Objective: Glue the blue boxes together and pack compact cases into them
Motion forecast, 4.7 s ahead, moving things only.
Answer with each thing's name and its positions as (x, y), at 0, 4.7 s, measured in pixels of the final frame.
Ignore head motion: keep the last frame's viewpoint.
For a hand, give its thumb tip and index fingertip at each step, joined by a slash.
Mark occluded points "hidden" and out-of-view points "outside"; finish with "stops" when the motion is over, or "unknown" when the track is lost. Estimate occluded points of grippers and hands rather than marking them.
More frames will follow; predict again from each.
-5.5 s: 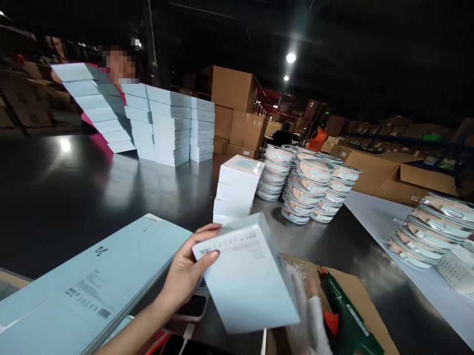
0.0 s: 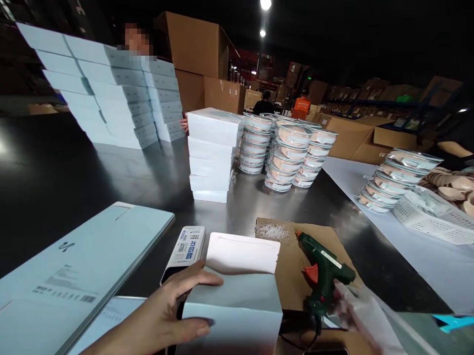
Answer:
light blue product box: (236, 306) (235, 261)
left hand: (203, 323)/(216, 282) (191, 276)/(213, 250)
right hand: (328, 270)/(326, 284) (262, 269)/(260, 239)

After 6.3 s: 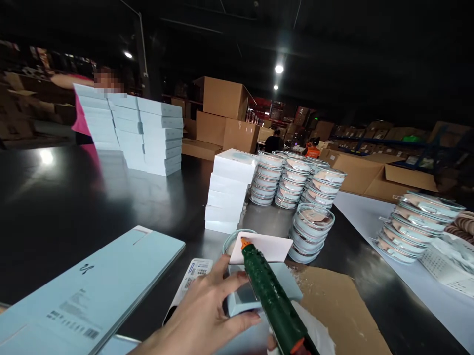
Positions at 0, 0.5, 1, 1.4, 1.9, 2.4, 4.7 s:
light blue product box: (256, 291) (249, 300) (243, 309) (242, 309) (230, 301) (273, 145) (239, 152)
left hand: (255, 315)/(259, 280) (236, 311)/(240, 273) (217, 342)/(234, 292) (214, 332)/(218, 276) (213, 291)/(218, 272) (142, 235)/(140, 226) unknown

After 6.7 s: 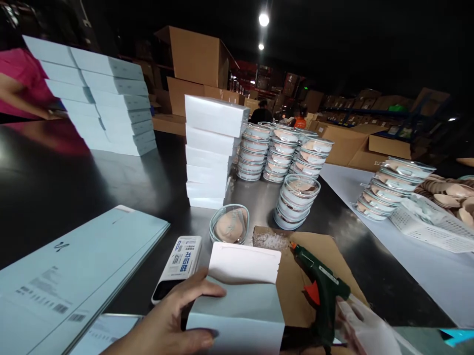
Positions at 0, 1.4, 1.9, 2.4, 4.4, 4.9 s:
light blue product box: (237, 311) hidden hidden (251, 278) (241, 259) (245, 267)
clear oval compact case: (230, 226) hidden (240, 215) (298, 235) hidden hidden
right hand: (325, 290)/(323, 289) (338, 208)/(316, 194) (246, 210)/(248, 213) (326, 198)/(317, 207) unknown

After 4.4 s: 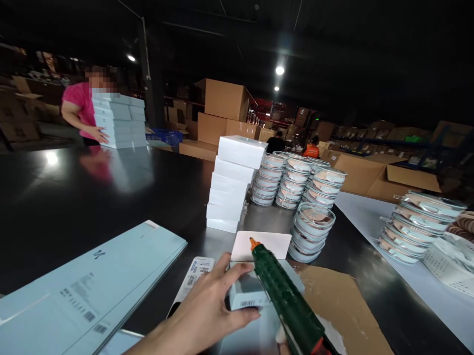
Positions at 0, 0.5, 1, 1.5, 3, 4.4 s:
light blue product box: (241, 151) (241, 151) (241, 151) (241, 151) (241, 151) (179, 131)
light blue product box: (256, 291) (259, 302) (252, 311) (248, 308) (251, 129) (178, 110)
stack of light blue boxes: (230, 193) (230, 193) (230, 193) (230, 193) (230, 193) (172, 157)
left hand: (250, 313)/(255, 269) (240, 309)/(244, 269) (215, 337)/(231, 287) (226, 323)/(234, 298) (103, 281)/(113, 273) (121, 275)/(118, 244)

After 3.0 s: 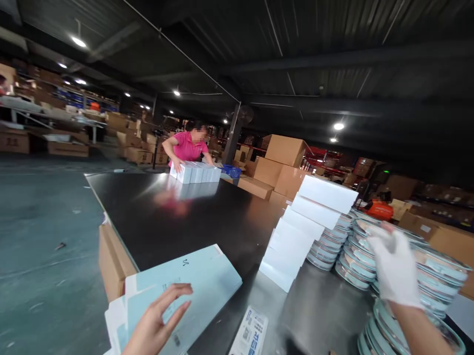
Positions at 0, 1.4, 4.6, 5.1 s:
light blue product box: (315, 212) (251, 177) (260, 174) (260, 174)
light blue product box: (327, 193) (255, 163) (261, 162) (261, 162)
light blue product box: (189, 296) (189, 296) outside outside
stack of light blue boxes: (295, 244) (241, 197) (256, 193) (256, 193)
left hand: (190, 301)/(192, 295) (185, 297)/(194, 264) outside (330, 344)/(337, 328)
right hand: (363, 232)/(373, 221) (239, 214)/(242, 212) unknown

